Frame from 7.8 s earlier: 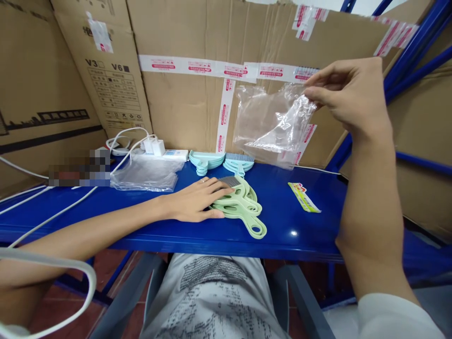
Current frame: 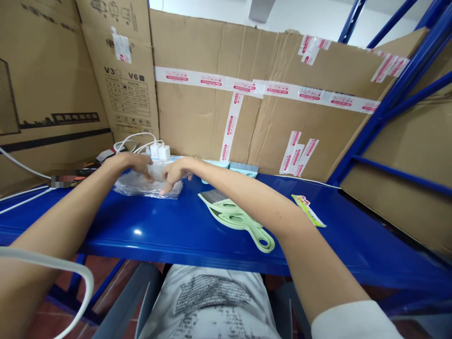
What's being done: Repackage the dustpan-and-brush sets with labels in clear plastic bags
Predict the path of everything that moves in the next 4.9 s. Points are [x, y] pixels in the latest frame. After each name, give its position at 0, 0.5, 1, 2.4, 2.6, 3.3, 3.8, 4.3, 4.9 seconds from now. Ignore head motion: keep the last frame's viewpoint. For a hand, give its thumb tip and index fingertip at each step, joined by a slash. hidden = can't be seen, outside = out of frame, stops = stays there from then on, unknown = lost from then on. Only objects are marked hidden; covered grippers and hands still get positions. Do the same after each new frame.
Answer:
clear plastic bag: [150, 181] [150, 182] [142, 174] stops
green dustpan: [227, 218] [227, 218] [230, 214] [202, 162] [207, 166] [212, 164] stops
green dustpan: [232, 224] [232, 224] [232, 224] [232, 224] [232, 224] [232, 224] [232, 224] [234, 216] [212, 149]
green brush with gray bristles: [223, 204] [223, 204] [226, 202] [200, 153] [201, 150] [237, 170] [235, 170] [240, 171] [240, 171]
green brush with gray bristles: hidden hidden hidden [234, 208] [234, 208] [234, 208] [234, 208] [231, 207] [212, 143]
left hand: [151, 180]/[153, 164] [141, 191]/[157, 175] [173, 153]/[172, 155] [194, 161]/[196, 162] [203, 168]/[206, 168] [207, 176]/[211, 172] [208, 184]/[212, 171] [207, 166]/[207, 158] [189, 158]/[193, 160]

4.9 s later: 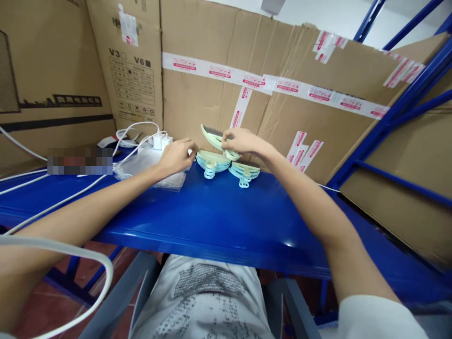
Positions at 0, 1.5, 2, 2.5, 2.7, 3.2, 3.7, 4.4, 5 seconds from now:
green dustpan: [219, 144] [220, 156] stops
green brush with gray bristles: [218, 137] [240, 163] [247, 164] stops
left hand: [193, 152]/[197, 154] [208, 168]/[215, 162] [208, 167]/[215, 160] [206, 166]/[214, 158] stops
right hand: [225, 147]/[224, 148] [241, 167]/[243, 163] unknown

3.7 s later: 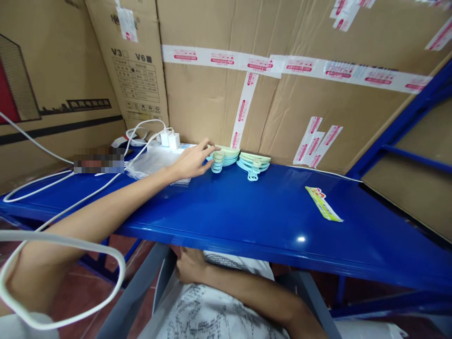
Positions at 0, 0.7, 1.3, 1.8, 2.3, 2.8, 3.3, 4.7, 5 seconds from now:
left hand: [213, 160]/[219, 150] [213, 159]/[220, 149] [213, 159]/[219, 149] [212, 160]/[219, 148] [219, 169]/[220, 153] [218, 168]/[221, 153] [218, 164]/[220, 155] [214, 168]/[224, 159] [215, 169]/[223, 158]
right hand: [173, 274]/[181, 266] [174, 272]/[183, 262] [173, 276]/[182, 267] [171, 281]/[183, 276] [233, 244]/[230, 240] [300, 190]/[302, 181] [288, 169]/[287, 165] [259, 190]/[249, 183] [259, 190]/[249, 180]

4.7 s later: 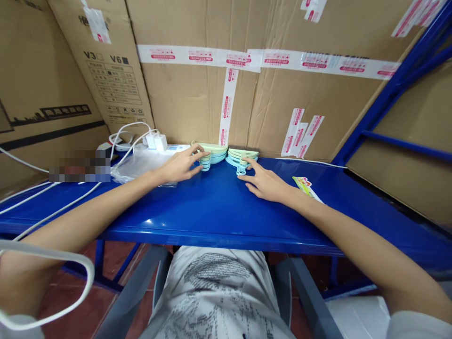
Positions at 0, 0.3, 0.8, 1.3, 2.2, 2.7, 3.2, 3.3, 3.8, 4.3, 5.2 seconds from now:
green dustpan: [215, 151] [215, 151] [215, 151] [215, 151] [214, 134] [266, 196] [260, 195] [266, 197] [268, 200] [263, 197] [263, 194]
green dustpan: [214, 147] [214, 147] [214, 147] [214, 147] [214, 124] [268, 189] [208, 191] [210, 200] [215, 199] [207, 191] [210, 188]
left hand: [202, 166]/[211, 155] [203, 166]/[211, 155] [202, 167]/[212, 156] [202, 167]/[210, 155] [207, 127]/[210, 123] [262, 227]/[292, 222] [205, 237]/[239, 227] [206, 246]/[237, 237] [218, 197]/[225, 184] [210, 185]/[219, 184] [213, 183]/[220, 183]
right hand: [248, 183]/[238, 177] [247, 183]/[237, 174] [247, 184]/[238, 182] [247, 183]/[238, 176] [265, 159]/[260, 159] [264, 155]/[263, 164] [252, 192]/[247, 181] [258, 196]/[249, 183] [256, 195]/[248, 183] [251, 191]/[245, 181] [251, 190]/[245, 180]

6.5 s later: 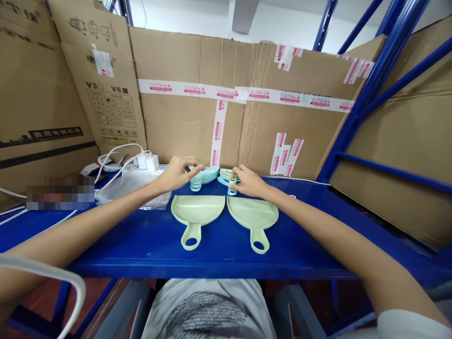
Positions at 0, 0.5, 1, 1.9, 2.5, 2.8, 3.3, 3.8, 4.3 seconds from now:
green brush with gray bristles: [228, 176] [229, 166] [188, 211] [196, 208] [200, 208] stops
green brush with gray bristles: [229, 171] [228, 156] [189, 205] [248, 210] stops
left hand: [205, 168]/[203, 174] [183, 162]/[182, 168] [176, 158]/[173, 165] [188, 193]/[200, 193] [192, 229]/[210, 222] [194, 231]/[209, 228] [189, 228]/[203, 229] [193, 250]/[190, 250] [196, 249]/[197, 244]
right hand: [230, 187]/[232, 179] [227, 162]/[233, 168] [193, 227]/[201, 230] [270, 239]/[253, 216] [260, 229]/[247, 225] [262, 230]/[245, 227] [261, 229]/[244, 227] [256, 258]/[240, 224] [277, 194]/[268, 187]

